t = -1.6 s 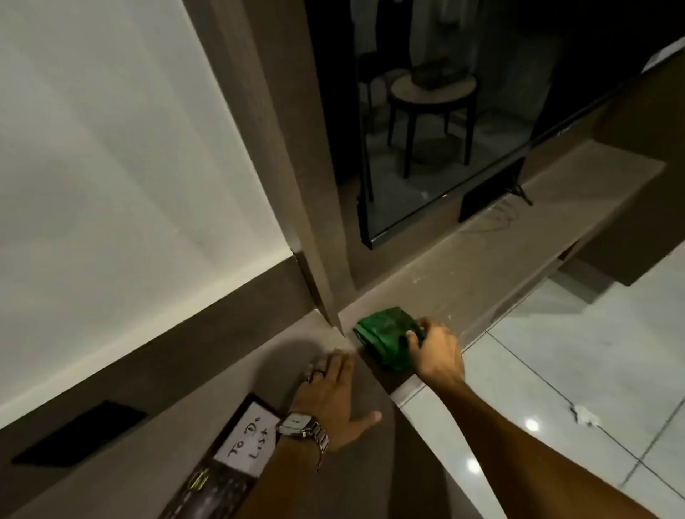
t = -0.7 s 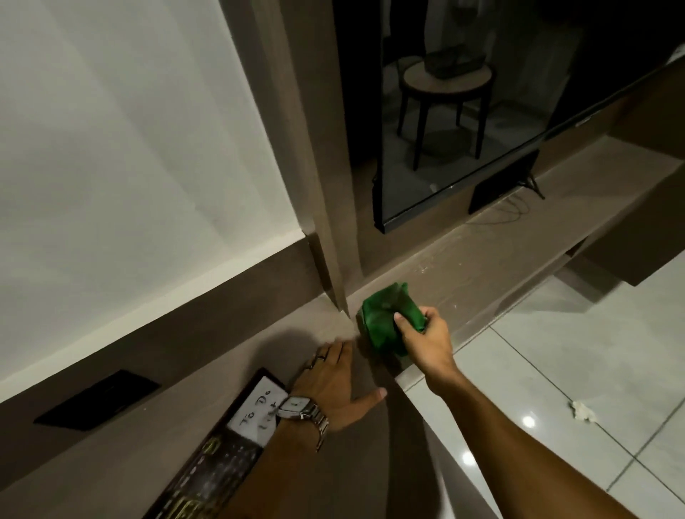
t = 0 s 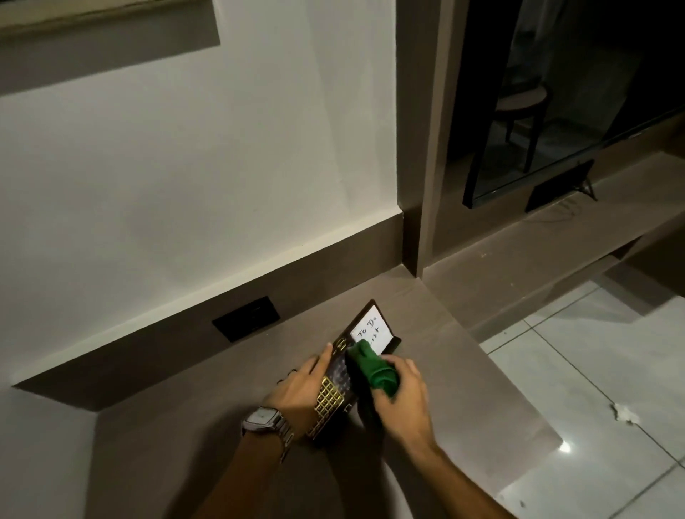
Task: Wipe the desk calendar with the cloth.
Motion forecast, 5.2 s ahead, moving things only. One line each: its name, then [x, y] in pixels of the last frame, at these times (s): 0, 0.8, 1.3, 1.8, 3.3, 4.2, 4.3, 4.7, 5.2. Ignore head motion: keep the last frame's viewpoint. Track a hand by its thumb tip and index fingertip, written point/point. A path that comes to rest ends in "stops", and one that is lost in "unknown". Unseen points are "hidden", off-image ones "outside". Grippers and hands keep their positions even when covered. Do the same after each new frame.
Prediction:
green cloth: [375, 369] [352, 371] [349, 363] [345, 353] [352, 410] [351, 409] [362, 405] [391, 375] [384, 377]
right hand: [378, 389]/[377, 360] [348, 405]/[359, 358] [352, 399]/[358, 354] [347, 376]/[350, 353] [365, 398]/[360, 397] [362, 402]/[350, 402] [376, 395]/[363, 388] [407, 370]/[399, 368] [397, 372]/[396, 370]

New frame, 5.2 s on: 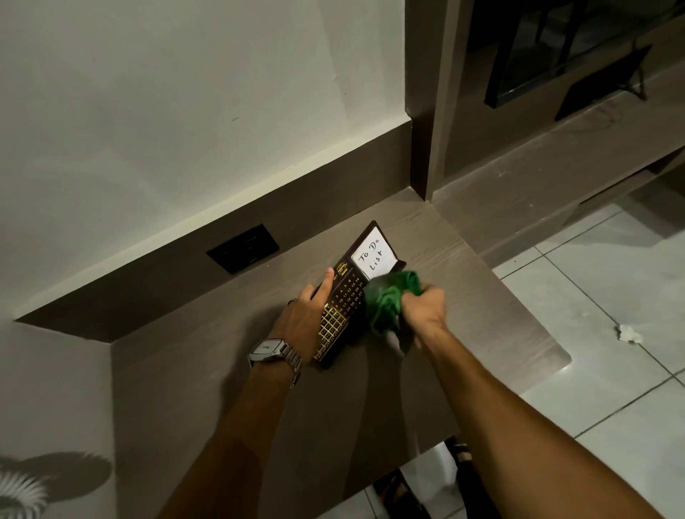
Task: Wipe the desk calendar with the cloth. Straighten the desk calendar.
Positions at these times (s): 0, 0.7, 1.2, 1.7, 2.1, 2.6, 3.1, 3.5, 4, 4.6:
green cloth: [390, 301] [394, 287] [354, 330] [383, 302] [373, 307] [367, 316] [347, 324] [437, 252] [483, 213] [475, 220]
left hand: [321, 329]/[325, 265] [322, 326]/[324, 265] [327, 321]/[329, 269] [319, 319]/[326, 267] [321, 320]/[326, 267] [325, 322]/[324, 265] [328, 319]/[327, 267] [330, 315]/[317, 265] [444, 245]/[419, 189] [488, 256]/[454, 219]
right hand: [403, 295]/[402, 294] [416, 279]/[424, 272] [362, 314]/[348, 302] [404, 290]/[405, 273] [390, 292]/[389, 276] [383, 297]/[381, 293] [360, 308]/[348, 298] [458, 247]/[460, 245] [501, 212]/[506, 203] [488, 220]/[502, 211]

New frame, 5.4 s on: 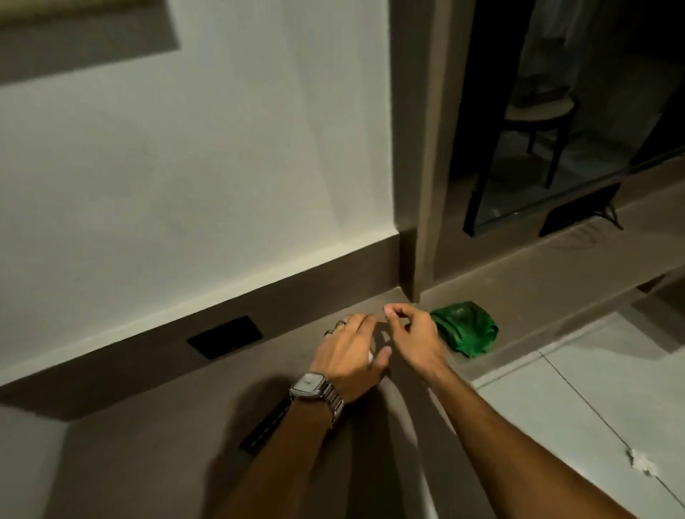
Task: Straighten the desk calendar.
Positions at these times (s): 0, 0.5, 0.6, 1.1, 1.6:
brown and gold desk calendar with to-do note: [278, 419] [326, 399] [323, 401] [301, 407] [301, 408]
left hand: [386, 345]/[373, 311] [241, 468]/[238, 455] [231, 464]/[236, 454] [185, 443]/[199, 424] [190, 444]/[198, 420]
right hand: [388, 310]/[384, 307] [342, 335]/[344, 325] [343, 338]/[342, 331] [339, 362]/[333, 364] [337, 364]/[332, 365]

